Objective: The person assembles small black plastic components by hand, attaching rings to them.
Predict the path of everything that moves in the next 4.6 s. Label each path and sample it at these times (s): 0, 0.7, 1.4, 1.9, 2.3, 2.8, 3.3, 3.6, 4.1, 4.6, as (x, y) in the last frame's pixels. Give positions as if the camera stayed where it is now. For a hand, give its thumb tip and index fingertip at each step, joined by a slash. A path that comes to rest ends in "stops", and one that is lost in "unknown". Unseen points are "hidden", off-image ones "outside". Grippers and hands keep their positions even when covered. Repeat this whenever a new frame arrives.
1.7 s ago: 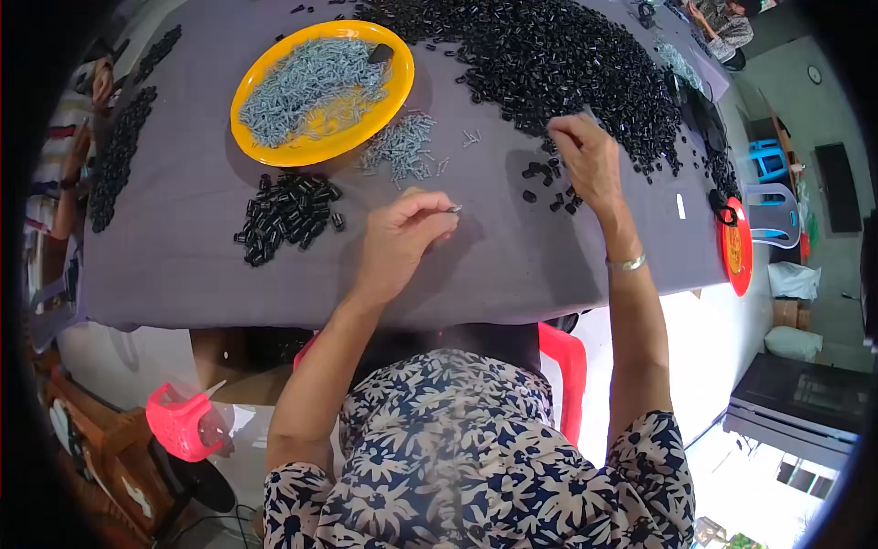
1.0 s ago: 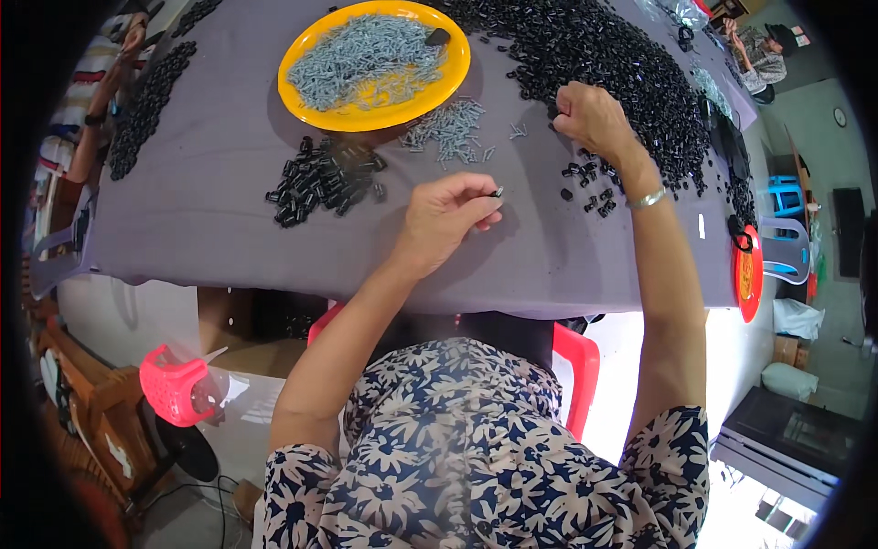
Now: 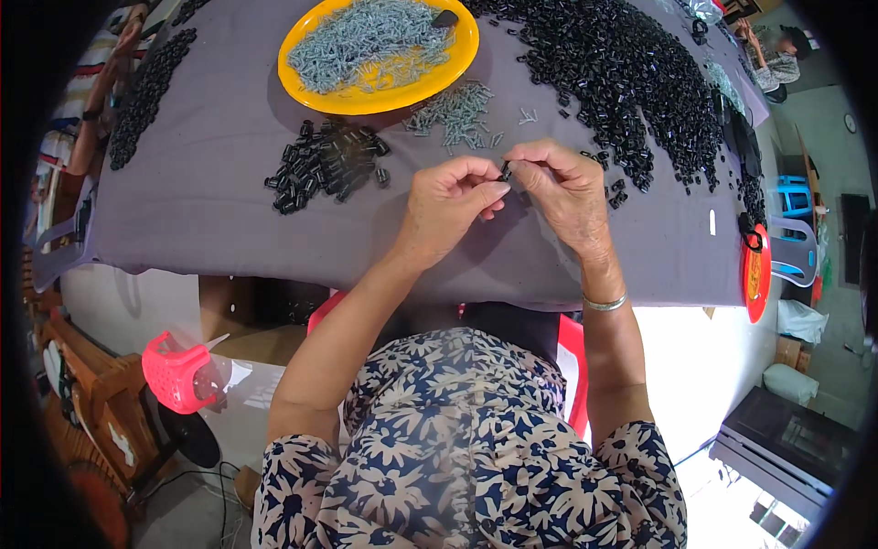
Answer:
left hand: (502, 187)/(503, 178) (500, 185)/(500, 177) (502, 199)/(502, 184) (492, 214)/(498, 175) (489, 217)/(496, 176) (494, 227)/(501, 166) (480, 209)/(489, 166) (388, 178)/(386, 161) (469, 198)/(468, 181) (497, 205)/(490, 161)
right hand: (514, 166)/(505, 156) (514, 171)/(512, 164) (516, 191)/(514, 186) (503, 211)/(503, 207) (494, 201)/(504, 203) (489, 207)/(504, 212) (494, 209)/(500, 218) (588, 179)/(587, 171) (583, 161)/(581, 156) (503, 198)/(506, 196)

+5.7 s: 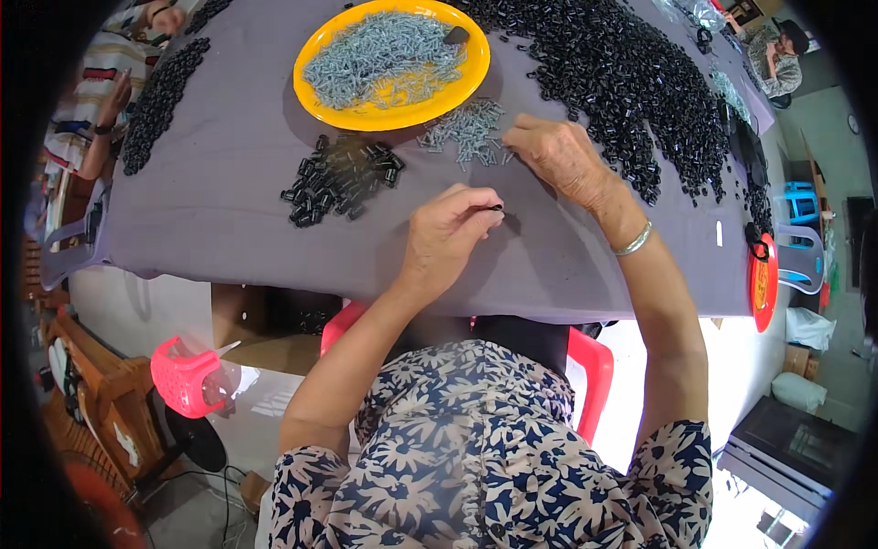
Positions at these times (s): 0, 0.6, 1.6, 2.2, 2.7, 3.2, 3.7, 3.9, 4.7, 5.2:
small grey pin: hidden (511, 158) (502, 204) (501, 200) (501, 197) (493, 200) (491, 198) (490, 197) (505, 203) (506, 201)
small black plastic cap: hidden hidden hidden hidden hidden hidden hidden hidden (584, 193) (514, 194)
right hand: (522, 147)/(514, 141) (523, 155)/(519, 152) (516, 201)/(511, 198) (509, 198)/(511, 194) (521, 187)/(515, 183) (500, 198)/(502, 199) (496, 205)/(496, 204) (521, 203)/(525, 190) (588, 197)/(590, 191) (519, 193)/(518, 188)

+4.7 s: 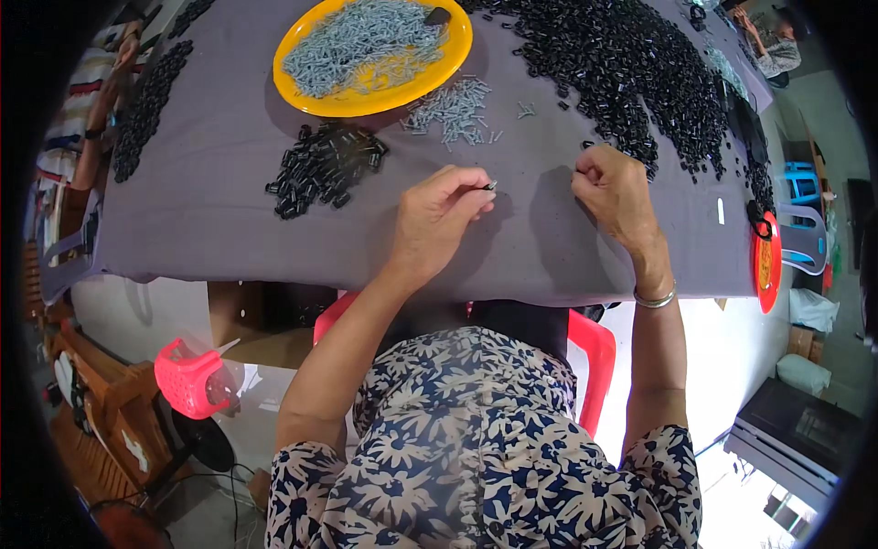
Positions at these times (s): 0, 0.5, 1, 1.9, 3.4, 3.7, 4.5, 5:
small black plastic cap: (576, 170) (501, 174) (494, 182) (489, 202) hidden hidden hidden hidden
left hand: (486, 194)/(488, 187) (486, 195)/(484, 186) (487, 199)/(484, 188) (478, 207)/(491, 173) (484, 216)/(494, 167) (478, 221)/(489, 170) (423, 195)/(427, 180) (395, 175)/(392, 151)
right hand: (580, 174)/(583, 169) (507, 173)/(505, 167) (500, 180)/(500, 179) (495, 200)/(496, 193) (480, 205)/(489, 202) (477, 214)/(479, 208) (533, 227)/(532, 217) (601, 167)/(606, 159)

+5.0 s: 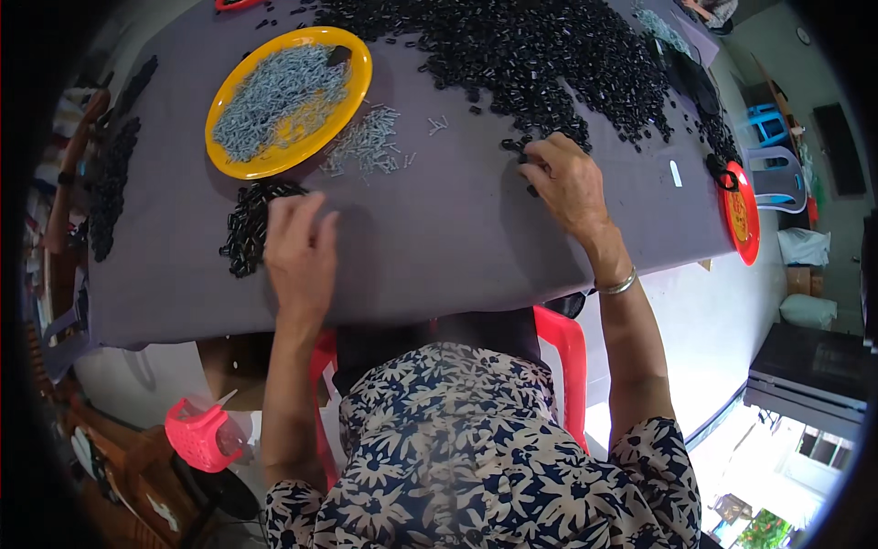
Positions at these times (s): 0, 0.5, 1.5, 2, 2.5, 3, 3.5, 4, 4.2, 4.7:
small black plastic piece: hidden (510, 161) (406, 215) (409, 213) (413, 211) (415, 216) (411, 216) (407, 216) (406, 215) (413, 218)
small grey pin: hidden hidden hidden (410, 193) (411, 205) (408, 207) (404, 210) (401, 213) (412, 212) (418, 215)
left hand: (328, 217)/(318, 196) (437, 238)/(432, 213) (405, 224)/(402, 214) (408, 220)/(407, 213) (412, 222)/(403, 213) (414, 227)/(406, 215) (407, 223)/(401, 217) (404, 223)/(403, 209) (404, 222)/(403, 210) (414, 228)/(411, 214)
right hand: (531, 161)/(534, 152) (513, 165)/(516, 160) (420, 155)/(417, 144) (421, 190)/(419, 190) (424, 203)/(418, 200) (416, 214)/(410, 210) (413, 206)/(411, 200) (407, 213)/(407, 207) (429, 200)/(425, 191) (519, 143)/(513, 140)

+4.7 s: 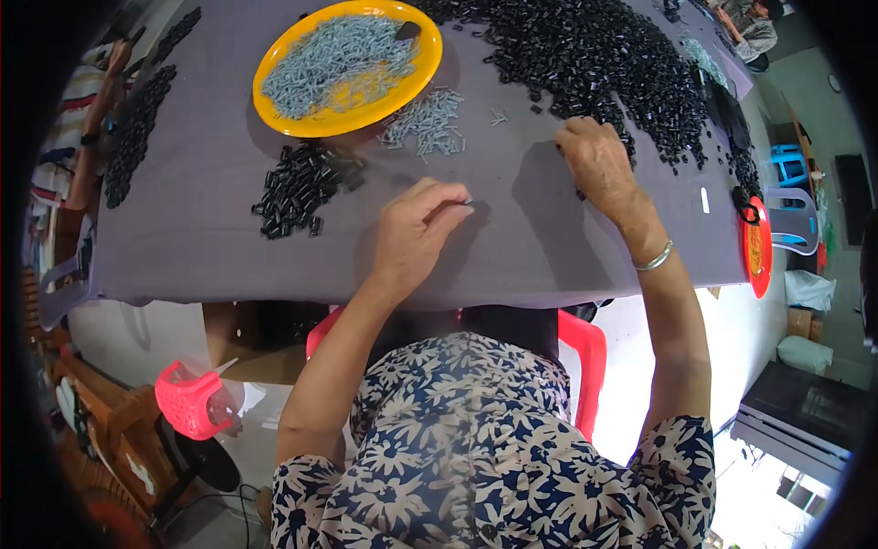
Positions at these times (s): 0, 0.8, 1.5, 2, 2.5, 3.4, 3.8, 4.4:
left hand: (463, 212)/(462, 198) (466, 209)/(463, 195) (467, 212)/(456, 174) (466, 220)/(471, 177) (474, 228)/(476, 181) (460, 230)/(471, 192) (377, 194)/(377, 165) (464, 215)/(465, 202)
right hand: (569, 147)/(564, 143) (484, 197)/(480, 191) (483, 199)/(478, 195) (479, 212)/(472, 206) (476, 214)/(482, 212) (461, 222)/(464, 212) (568, 191)/(568, 185) (588, 178)/(586, 175)

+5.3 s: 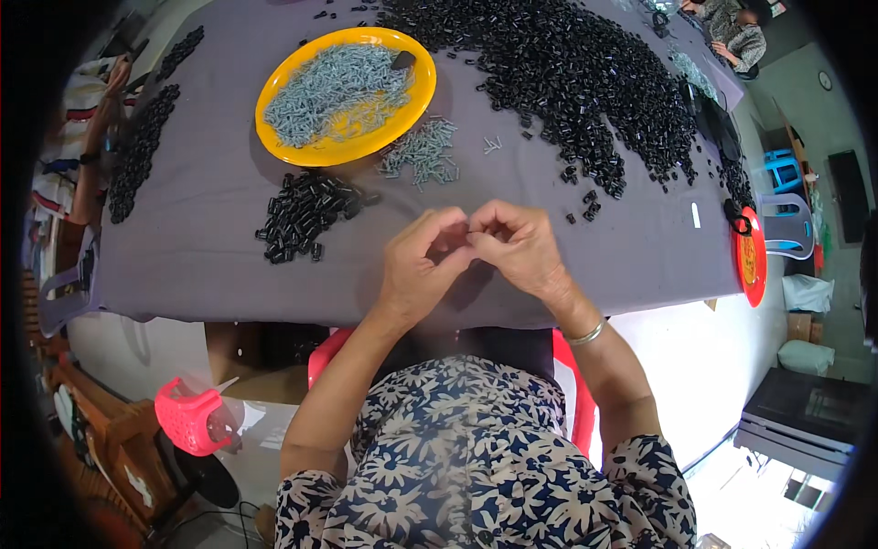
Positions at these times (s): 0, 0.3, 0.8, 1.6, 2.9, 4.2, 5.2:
small black plastic piece: (468, 236) (465, 235) (501, 200) (488, 198) (457, 220) (461, 229) (454, 230)
left hand: (472, 246)/(466, 221) (460, 245)/(456, 229) (445, 218)/(443, 205) (451, 227)/(450, 209) (453, 228)/(454, 212) (456, 235)/(456, 225) (454, 236)/(452, 228)
right hand: (478, 232)/(477, 233) (477, 225)/(476, 230) (517, 184)/(514, 186) (499, 202)/(499, 189) (507, 138)/(509, 139) (476, 222)/(474, 221) (492, 224)/(487, 219)

